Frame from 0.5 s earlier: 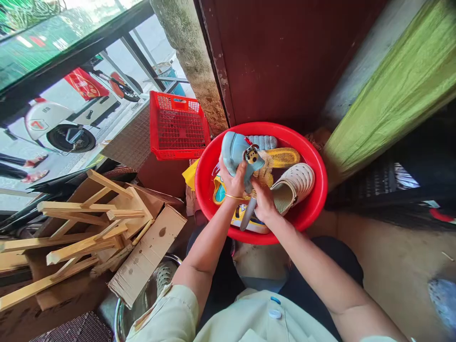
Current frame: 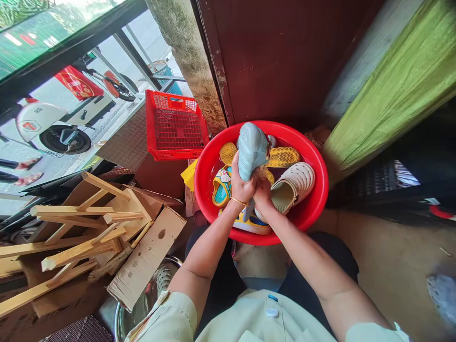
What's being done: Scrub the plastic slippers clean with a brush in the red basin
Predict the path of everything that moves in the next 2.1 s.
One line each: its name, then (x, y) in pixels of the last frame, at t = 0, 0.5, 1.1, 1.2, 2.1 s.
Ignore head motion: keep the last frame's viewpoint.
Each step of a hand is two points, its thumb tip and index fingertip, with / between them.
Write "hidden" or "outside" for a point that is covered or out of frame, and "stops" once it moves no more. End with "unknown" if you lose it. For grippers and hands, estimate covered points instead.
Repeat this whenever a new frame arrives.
scrub brush with pale bristles: (262, 179) (295, 169) (297, 159) (299, 160) (269, 168)
light blue child's slipper: (252, 150) (235, 157) (221, 163) stops
yellow slipper with teal insole: (223, 186) (223, 186) (223, 186) (223, 186) (241, 171)
right hand: (245, 173)/(241, 175) (289, 185)/(299, 171) (300, 181)/(305, 170) (300, 180)/(305, 170) (274, 184)/(274, 167)

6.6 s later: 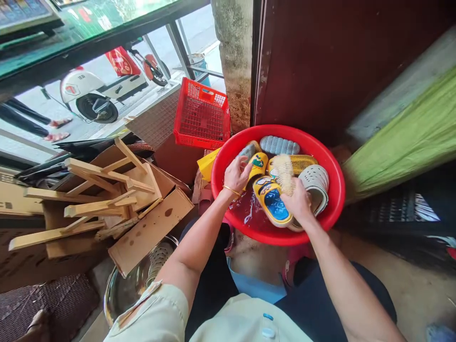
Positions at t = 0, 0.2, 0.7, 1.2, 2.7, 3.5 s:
scrub brush with pale bristles: (285, 176) (300, 170) (301, 167) (295, 162) (318, 170) (299, 178)
yellow slipper with blue insole: (272, 201) (276, 193) (267, 174) (269, 175) (250, 162) (244, 169)
yellow slide with green dinosaur: (258, 164) (256, 166) (257, 153) stops
left hand: (252, 166)/(249, 161) (261, 172)/(256, 179) (273, 169)/(277, 172) (275, 175)/(275, 174) (243, 158)/(242, 157) (263, 185)/(257, 173)
right hand: (283, 194)/(289, 180) (291, 187)/(301, 175) (293, 182)/(306, 168) (296, 175)/(300, 161) (305, 181)/(325, 167) (294, 190)/(303, 178)

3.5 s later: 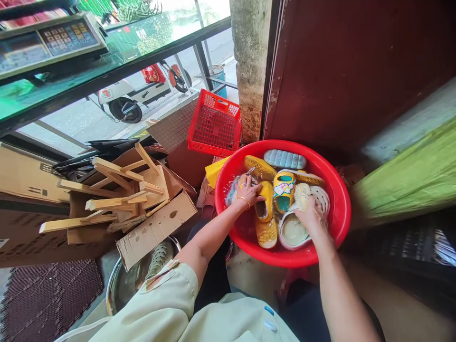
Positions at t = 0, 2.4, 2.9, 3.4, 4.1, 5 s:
scrub brush with pale bristles: (303, 198) (282, 206) (306, 196) (315, 195) (305, 199) (318, 189)
yellow slipper with blue insole: (248, 182) (242, 203) stops
yellow slipper with blue insole: (308, 178) (308, 178) (308, 178) (308, 178) (300, 176) (284, 177)
yellow slipper with teal insole: (284, 190) hidden (276, 206) (281, 213) (276, 222) (276, 222)
right hand: (296, 209)/(307, 197) (291, 218)/(294, 200) (307, 210)/(315, 196) (311, 208)/(320, 197) (301, 209)/(310, 195) (308, 202)/(323, 189)

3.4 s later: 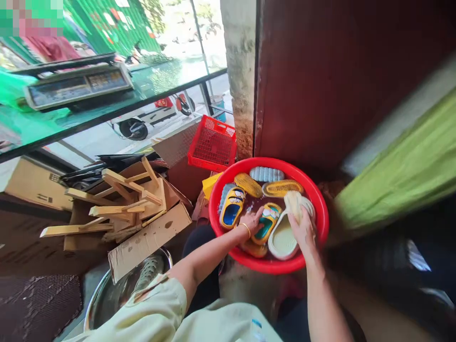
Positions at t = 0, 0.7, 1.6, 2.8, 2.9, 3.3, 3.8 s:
scrub brush with pale bristles: (294, 207) (287, 210) (294, 201) (277, 209) (273, 210) (277, 197) (260, 208)
yellow slipper with blue insole: (282, 188) (280, 190) (262, 189) (239, 205) (238, 206) (243, 206) (242, 194)
yellow slipper with teal insole: (266, 223) (260, 231) stops
left hand: (263, 231)/(262, 212) (273, 202)/(274, 189) (268, 204)/(266, 191) (248, 205)/(262, 210) (246, 204)/(259, 209) (249, 212)/(261, 212) (249, 216)/(246, 195)
right hand: (290, 218)/(300, 209) (282, 220)/(292, 208) (285, 211)/(299, 201) (274, 212)/(285, 206) (269, 216)/(281, 209) (275, 213)/(287, 202) (260, 218)/(263, 208)

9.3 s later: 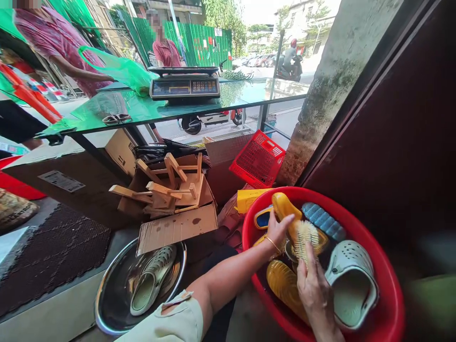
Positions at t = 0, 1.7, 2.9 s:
scrub brush with pale bristles: (307, 242) (337, 277) (318, 258)
yellow slide with green dinosaur: (286, 214) (310, 237) (299, 241)
left hand: (292, 214)/(278, 203) (311, 236)/(308, 226) (282, 256)/(286, 246)
right hand: (302, 264)/(310, 245) (341, 290)/(344, 273) (319, 271)/(321, 259)

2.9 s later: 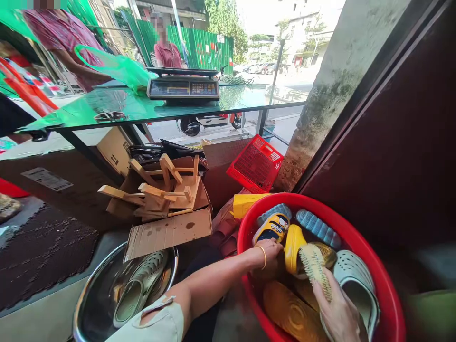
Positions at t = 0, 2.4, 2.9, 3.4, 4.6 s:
scrub brush with pale bristles: (315, 268) (349, 261) (316, 272) (299, 275) (337, 271)
yellow slide with green dinosaur: (295, 249) (299, 249) (301, 250) (294, 238) (291, 249)
left hand: (277, 264)/(282, 254) (295, 243)/(307, 252) (303, 253)/(307, 250) (297, 243)/(291, 225) (288, 275)/(290, 249)
right hand: (316, 282)/(318, 269) (343, 277)/(352, 263) (311, 273)/(310, 259) (303, 288)/(298, 271) (334, 280)/(341, 269)

